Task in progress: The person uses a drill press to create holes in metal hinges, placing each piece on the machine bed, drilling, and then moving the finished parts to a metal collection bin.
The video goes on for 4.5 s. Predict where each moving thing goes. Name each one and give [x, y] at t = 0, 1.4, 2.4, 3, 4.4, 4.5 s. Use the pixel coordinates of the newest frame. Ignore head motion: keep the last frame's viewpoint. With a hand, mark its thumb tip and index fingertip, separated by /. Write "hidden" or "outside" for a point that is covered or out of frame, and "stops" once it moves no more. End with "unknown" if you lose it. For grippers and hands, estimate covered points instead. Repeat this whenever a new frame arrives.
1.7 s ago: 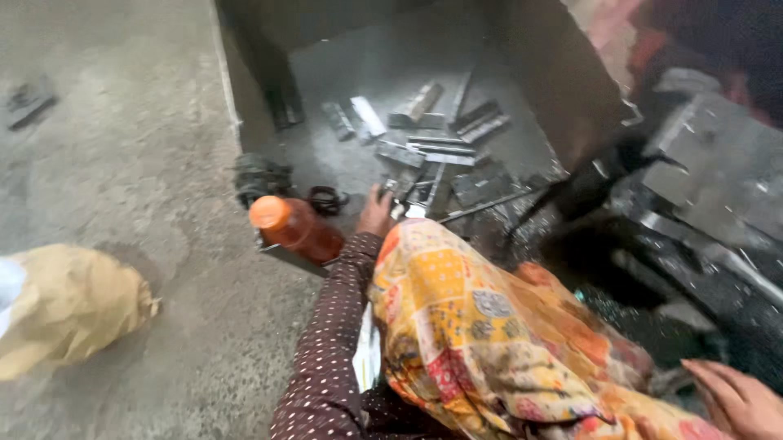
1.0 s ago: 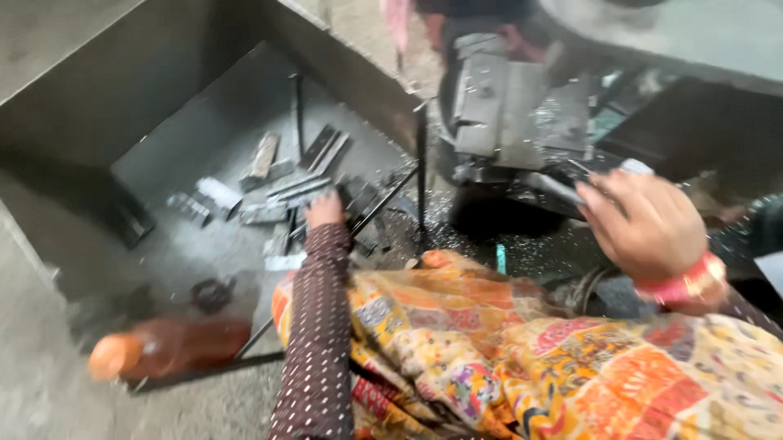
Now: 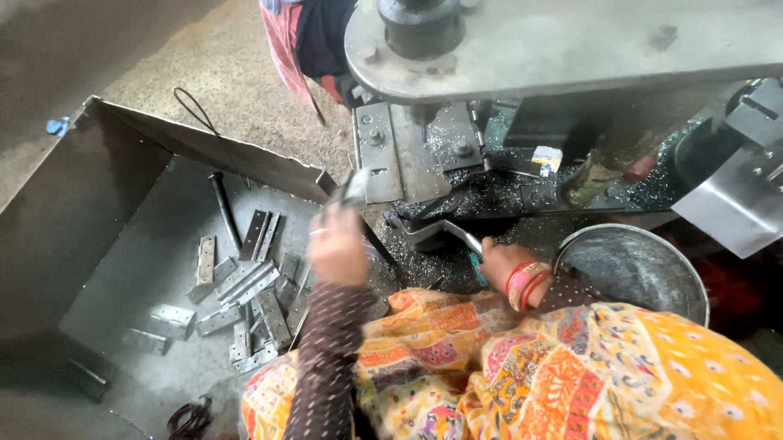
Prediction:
steel hinge: [351, 191] [421, 171] [415, 163] [410, 143] [428, 184] [426, 183]
left hand: [348, 222]/[348, 214] [430, 204]/[422, 189] [423, 191]/[416, 179] [423, 187]/[417, 177] [417, 212]/[416, 202] [420, 211]/[420, 205]
right hand: [480, 265]/[492, 253] [477, 259]/[491, 248] [479, 259]/[491, 245] [480, 261]/[488, 247] [471, 249]/[484, 224] [475, 249]/[484, 222]

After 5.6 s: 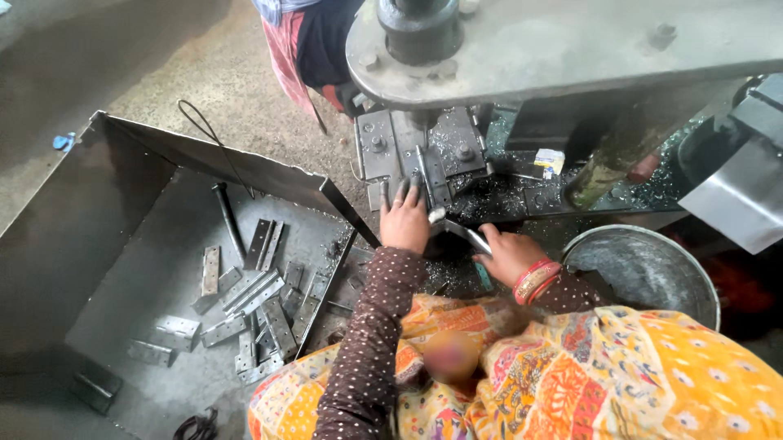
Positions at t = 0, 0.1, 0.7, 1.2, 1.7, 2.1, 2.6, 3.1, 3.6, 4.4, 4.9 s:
bent metal lever handle: [455, 227] [453, 227] [458, 241] [462, 250] [461, 238] [459, 233] [456, 232] [470, 236] [465, 224] [451, 227] [462, 236]
steel hinge: [425, 176] [423, 174] [421, 172] [419, 164] [417, 144] [415, 138] [411, 135] stops
steel hinge: [279, 326] [279, 326] [279, 326] [279, 326] [279, 326] [279, 326] [279, 326] [279, 326] [272, 319] [304, 250] [415, 194]
left hand: [426, 211]/[421, 194] [422, 207]/[420, 194] [424, 211]/[422, 198] [423, 199]/[418, 187] [422, 180]/[421, 170] [421, 174]/[421, 166] [416, 166]/[415, 162] [389, 223]/[379, 207] [284, 299]/[281, 298] [315, 255]/[294, 239] [438, 222]/[418, 199]
right hand: [475, 257]/[486, 234] [473, 258]/[485, 233] [494, 287]/[501, 277] [492, 289]/[504, 277] [491, 276]/[503, 260] [488, 276]/[500, 264] [488, 272]/[498, 253] [493, 276]/[512, 261] [492, 264]/[513, 247] [484, 269]/[500, 253] [490, 279]/[503, 260]

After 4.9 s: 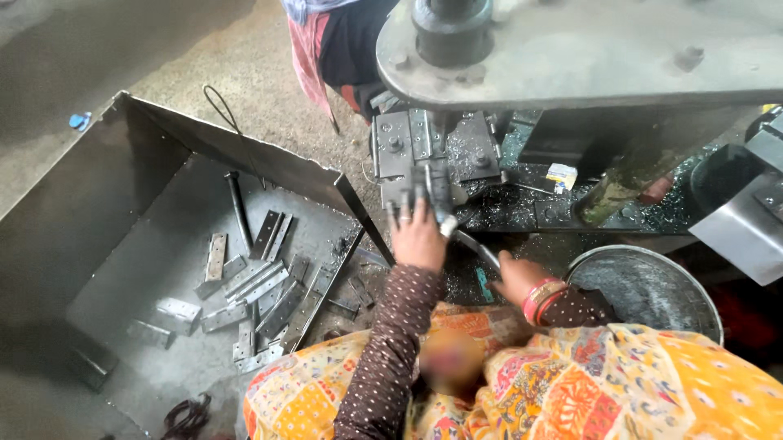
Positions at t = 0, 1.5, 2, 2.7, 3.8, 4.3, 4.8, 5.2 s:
bent metal lever handle: [467, 240] [472, 226] [472, 228] [465, 241] [459, 225] [460, 228] [465, 245] [470, 227]
steel hinge: [428, 193] [435, 147] [433, 134] [428, 126] [404, 179] [419, 171] [437, 164] [436, 145]
left hand: [446, 223]/[428, 199] [441, 187]/[437, 174] [441, 179]/[437, 167] [431, 161]/[429, 155] [427, 179]/[425, 171] [436, 204]/[413, 185] [444, 200]/[434, 181] [440, 179]/[434, 162]
right hand: [492, 285]/[507, 268] [498, 265]/[510, 252] [490, 270]/[507, 255] [492, 288]/[503, 275] [482, 251]/[493, 222] [484, 267]/[499, 246] [495, 290]/[503, 274] [495, 270]/[508, 255]

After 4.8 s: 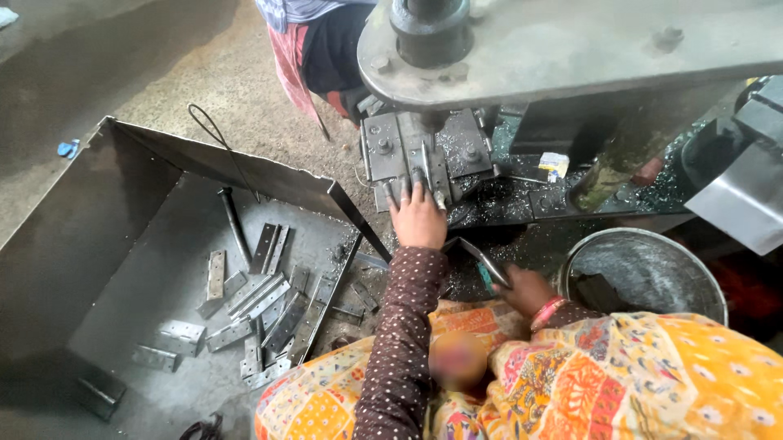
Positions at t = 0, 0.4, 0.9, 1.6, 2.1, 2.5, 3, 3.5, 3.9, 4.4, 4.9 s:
bent metal lever handle: [464, 244] [467, 226] [465, 224] [462, 241] [462, 221] [464, 220] [449, 224] [456, 222] [458, 222] [456, 219] [464, 226]
steel hinge: [426, 169] [423, 149] [422, 138] [412, 137] [416, 124] [416, 124] [416, 124] [416, 124] [416, 124] [416, 124] hidden
steel hinge: hidden hidden hidden hidden hidden hidden hidden [291, 269] [290, 246] [419, 172] [428, 161]
left hand: [438, 202]/[426, 184] [432, 182]/[426, 165] [432, 183]/[430, 169] [420, 173]/[417, 167] [345, 239]/[338, 225] [273, 293]/[264, 272] [259, 280]/[254, 278] [285, 276]/[283, 275] [296, 265]/[282, 256] [416, 204]/[410, 176] [445, 188]/[427, 180]
right hand: [496, 288]/[504, 270] [494, 268]/[507, 251] [490, 269]/[505, 250] [493, 284]/[505, 273] [492, 234]/[500, 202] [503, 233]/[507, 203] [479, 235]/[484, 208] [485, 236]/[490, 211] [486, 240]/[492, 219] [484, 240]/[490, 223] [484, 249]/[491, 228]

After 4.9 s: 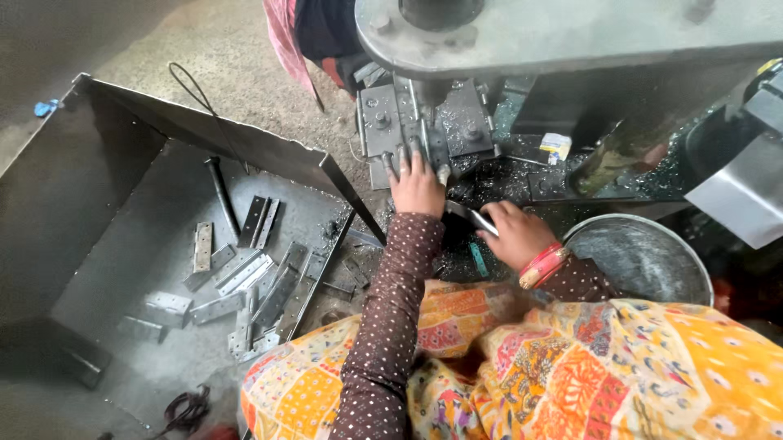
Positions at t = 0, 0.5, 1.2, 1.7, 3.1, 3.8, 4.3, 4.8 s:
bent metal lever handle: [460, 210] [468, 227] [462, 215] [459, 220] [451, 209] [458, 217] stops
steel hinge: [426, 143] [431, 150] [423, 128] [416, 124] [402, 161] [422, 141] stops
left hand: [442, 171]/[424, 163] [436, 190]/[428, 171] [431, 172]/[427, 163] [423, 164]/[423, 155] [418, 165]/[412, 150] [432, 174]/[422, 158] [429, 180]/[422, 162] [428, 173]/[422, 158]
right hand: [480, 233]/[487, 213] [495, 266]/[505, 246] [483, 254]/[499, 238] [489, 257]/[500, 242] [479, 228]/[491, 195] [483, 255]/[494, 230] [480, 255]/[497, 239] [483, 257]/[500, 239]

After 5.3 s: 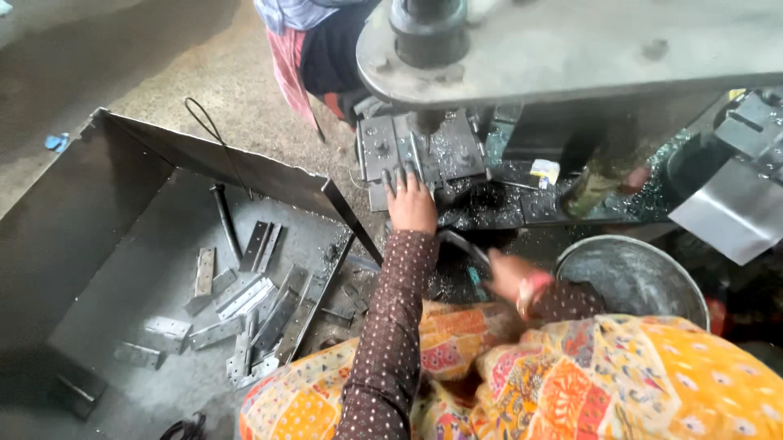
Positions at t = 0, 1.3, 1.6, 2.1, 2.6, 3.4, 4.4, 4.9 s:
bent metal lever handle: [454, 238] [463, 224] [459, 228] [454, 229] [451, 228] [452, 231] [463, 238] [461, 228]
steel hinge: [414, 155] [413, 125] [413, 125] [413, 125] [413, 125] [413, 125] [413, 125] hidden
steel hinge: [275, 320] [275, 320] [270, 317] [294, 262] [382, 170] [410, 184] [424, 167] [418, 150]
left hand: [421, 190]/[416, 171] [325, 234]/[317, 225] [280, 307]/[273, 292] [295, 274]/[293, 253] [380, 201]/[386, 175] [416, 216]/[400, 194] [431, 204]/[424, 190] [428, 185]/[421, 180]
right hand: [482, 280]/[496, 259] [493, 255]/[504, 228] [489, 255]/[497, 226] [481, 259]/[489, 230] [479, 263]/[484, 235] [480, 274]/[491, 248] [490, 276]/[498, 260] [484, 265]/[499, 250]

